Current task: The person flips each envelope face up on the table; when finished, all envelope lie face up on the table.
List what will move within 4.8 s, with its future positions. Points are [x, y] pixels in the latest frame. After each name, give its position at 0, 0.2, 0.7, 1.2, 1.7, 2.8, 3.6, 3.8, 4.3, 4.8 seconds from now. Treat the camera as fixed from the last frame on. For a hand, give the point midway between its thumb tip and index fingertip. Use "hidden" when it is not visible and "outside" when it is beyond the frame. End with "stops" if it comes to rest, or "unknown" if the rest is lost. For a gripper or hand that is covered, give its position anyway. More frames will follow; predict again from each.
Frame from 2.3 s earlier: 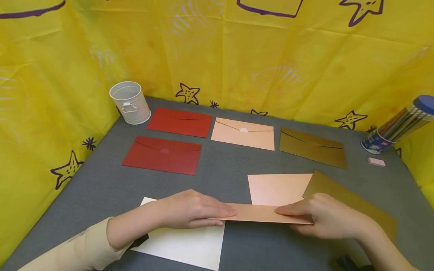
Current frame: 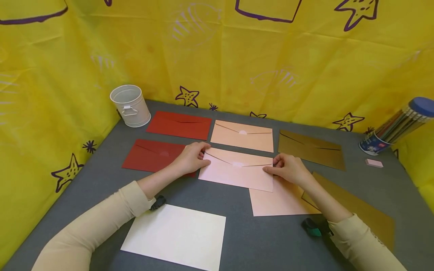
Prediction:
pink envelope: [283, 196] [283, 196] [283, 196] [289, 198] [306, 209] [318, 223] [316, 233] stops
gold envelope: [351, 214] [351, 214] [351, 214] [351, 214] [373, 225] [403, 239] [411, 238] stops
left hand: [208, 156] [208, 156] [208, 163] [242, 208] [270, 228] [289, 238] [287, 244] [282, 246] [275, 242] [282, 233]
right hand: [269, 168] [269, 169] [273, 172] [290, 191] [307, 202] [352, 207] [335, 238] [335, 238] [335, 242] [341, 241]

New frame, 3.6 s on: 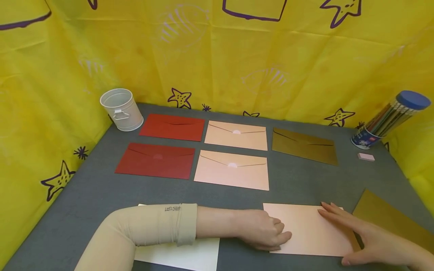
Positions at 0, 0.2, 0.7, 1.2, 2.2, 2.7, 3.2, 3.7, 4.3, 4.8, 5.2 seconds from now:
pink envelope: [310, 229] [309, 228] [309, 228] [310, 226] [315, 186] [313, 181] [313, 182] [310, 181] stops
left hand: [281, 242] [277, 244] [270, 240] [276, 230] [279, 172] [280, 170] [282, 173] [282, 176] [270, 182] unknown
right hand: [329, 233] [328, 234] [329, 237] [335, 236] [345, 189] [347, 182] [346, 183] [343, 180] [313, 161] unknown

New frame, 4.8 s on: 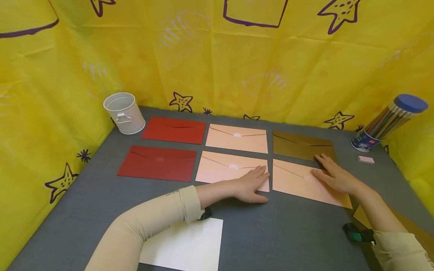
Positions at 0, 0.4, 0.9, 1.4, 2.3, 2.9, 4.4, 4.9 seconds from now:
white envelope: [174, 238] [174, 238] [174, 238] [173, 240] [199, 225] [199, 225] [197, 201] [178, 210]

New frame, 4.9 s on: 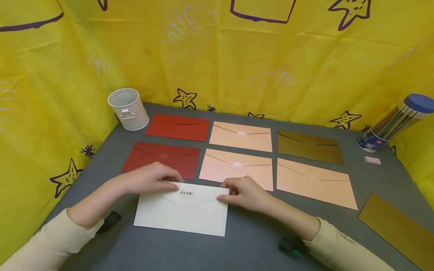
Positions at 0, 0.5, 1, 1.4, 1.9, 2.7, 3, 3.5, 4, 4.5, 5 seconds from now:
white envelope: [182, 209] [161, 213] [154, 208] [148, 203] stops
gold envelope: [405, 236] [405, 236] [405, 236] [405, 236] [405, 236] [405, 236] [405, 236] [410, 235] [406, 249] [374, 260] [284, 229]
left hand: [177, 190] [145, 192] [124, 182] [120, 178] [122, 179] [201, 201] [224, 213] [234, 215] [235, 216] [233, 220] [240, 229]
right hand: [216, 199] [198, 204] [188, 198] [183, 194] [198, 197] [299, 201] [352, 200] [380, 215] [379, 228] [340, 254] [255, 231]

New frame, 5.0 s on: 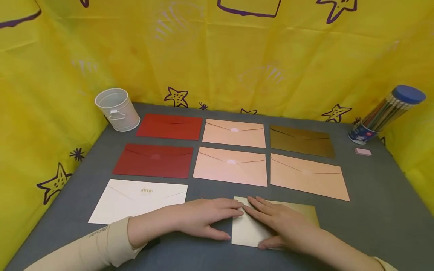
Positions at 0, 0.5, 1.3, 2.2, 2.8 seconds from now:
gold envelope: [276, 225] [259, 215] [255, 217] [246, 206] [238, 214]
left hand: [234, 227] [225, 222] [218, 223] [200, 201] [196, 206]
right hand: [249, 227] [261, 228] [280, 231] [287, 214] [275, 218]

